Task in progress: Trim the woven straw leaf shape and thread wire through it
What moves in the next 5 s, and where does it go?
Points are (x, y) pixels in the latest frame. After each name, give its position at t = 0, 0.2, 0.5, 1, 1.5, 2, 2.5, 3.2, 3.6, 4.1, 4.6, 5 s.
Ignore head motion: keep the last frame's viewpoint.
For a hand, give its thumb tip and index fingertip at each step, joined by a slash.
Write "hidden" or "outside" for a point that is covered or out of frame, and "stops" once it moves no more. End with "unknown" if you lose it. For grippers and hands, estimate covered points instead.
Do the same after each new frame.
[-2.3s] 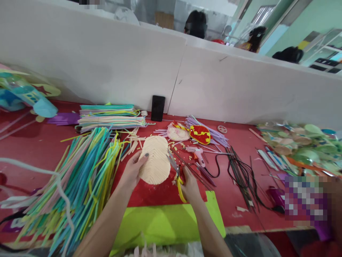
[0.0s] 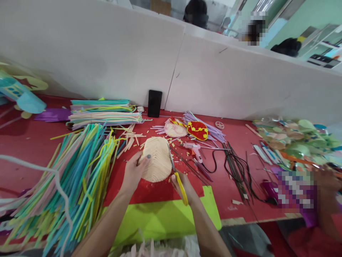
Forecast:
cream and yellow woven leaf shape: (157, 159) (157, 159) (155, 157) (151, 155) (157, 163) (155, 168) (154, 163) (156, 168) (156, 168) (156, 163) (160, 161) (162, 163)
scissors with yellow and red handles: hidden (176, 175) (177, 175) (181, 172) (180, 175) (181, 181) stops
left hand: (150, 158)/(149, 154) (149, 157)/(148, 153) (148, 156)/(147, 152) (143, 155)/(142, 150) (150, 160)/(149, 156) (149, 161)/(149, 158) (148, 162)/(147, 158) (151, 168)/(150, 164) (152, 168)/(152, 163) (149, 165)/(150, 161) (151, 168)/(152, 162) (148, 164)/(150, 152)

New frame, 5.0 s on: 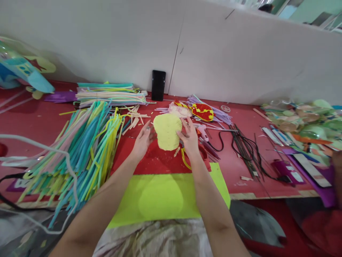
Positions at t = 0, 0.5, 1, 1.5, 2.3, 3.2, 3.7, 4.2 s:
cream and yellow woven leaf shape: (168, 131) (163, 135) (167, 147) (169, 136) (151, 120) (143, 117) (148, 119) (156, 122)
scissors with yellow and red handles: (186, 153) (186, 153) (186, 153) (186, 153) (186, 153) (190, 146) (199, 142) (189, 132)
left hand: (154, 130)/(155, 122) (159, 134)/(158, 129) (164, 142)/(165, 139) (162, 138)/(162, 134) (149, 129)/(147, 123) (141, 127)/(138, 118) (144, 128)/(141, 120) (150, 131)/(149, 124)
right hand: (179, 132)/(187, 117) (175, 132)/(173, 129) (181, 130)/(178, 134) (190, 126)/(182, 125) (189, 141)/(187, 137) (193, 150)/(193, 142) (193, 142)/(191, 130) (183, 136)/(183, 124)

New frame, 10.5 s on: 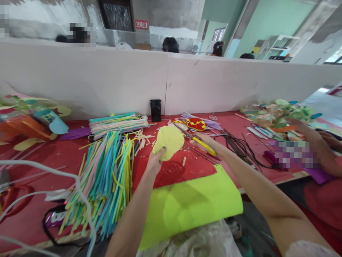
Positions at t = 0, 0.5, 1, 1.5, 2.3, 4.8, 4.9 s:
scissors with yellow and red handles: (196, 140) (196, 140) (195, 140) (195, 140) (195, 144) hidden (203, 154)
left hand: (165, 148)/(163, 144) (166, 149)/(164, 145) (166, 149)/(164, 145) (166, 149)/(164, 145) (162, 147)/(159, 141) (198, 161)/(195, 145) (210, 182)/(212, 164)
right hand: (190, 141)/(191, 140) (191, 142)/(187, 137) (191, 143)/(188, 139) (190, 143)/(188, 139) (190, 144)/(191, 138) (181, 131)/(176, 134) unknown

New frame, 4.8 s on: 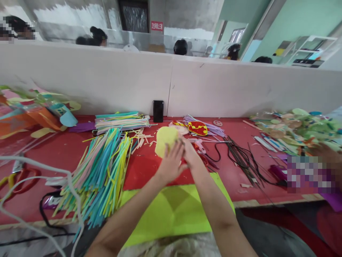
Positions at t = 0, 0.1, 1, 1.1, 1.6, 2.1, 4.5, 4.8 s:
cream and yellow woven leaf shape: (167, 141) (167, 141) (165, 145) (165, 146) (162, 144) (160, 144) (153, 132) (153, 132)
scissors with yellow and red handles: hidden (190, 161) (190, 161) (190, 161) (190, 161) (190, 161) (168, 153) (168, 153)
left hand: (186, 167)/(185, 150) (195, 190)/(200, 172) (158, 146)/(159, 142) (156, 145)/(156, 142) (159, 150)/(157, 144) (161, 151)/(159, 146) (156, 140)/(154, 137) (156, 140)/(154, 137)

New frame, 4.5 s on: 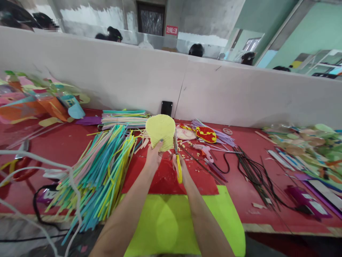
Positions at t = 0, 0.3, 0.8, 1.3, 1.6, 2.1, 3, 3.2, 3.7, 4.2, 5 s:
cream and yellow woven leaf shape: (161, 132) (161, 133) (163, 133) (163, 135) (174, 146) (174, 147) stops
scissors with yellow and red handles: (177, 158) (178, 158) (181, 156) (196, 163) (205, 167) (203, 167) (199, 169) stops
left hand: (163, 141)/(161, 137) (163, 141)/(161, 137) (163, 142)/(161, 137) (160, 142)/(157, 135) (168, 151)/(167, 144) (168, 152)/(168, 146) (169, 153)/(169, 147) (169, 154)/(169, 148) (169, 154)/(169, 148) stops

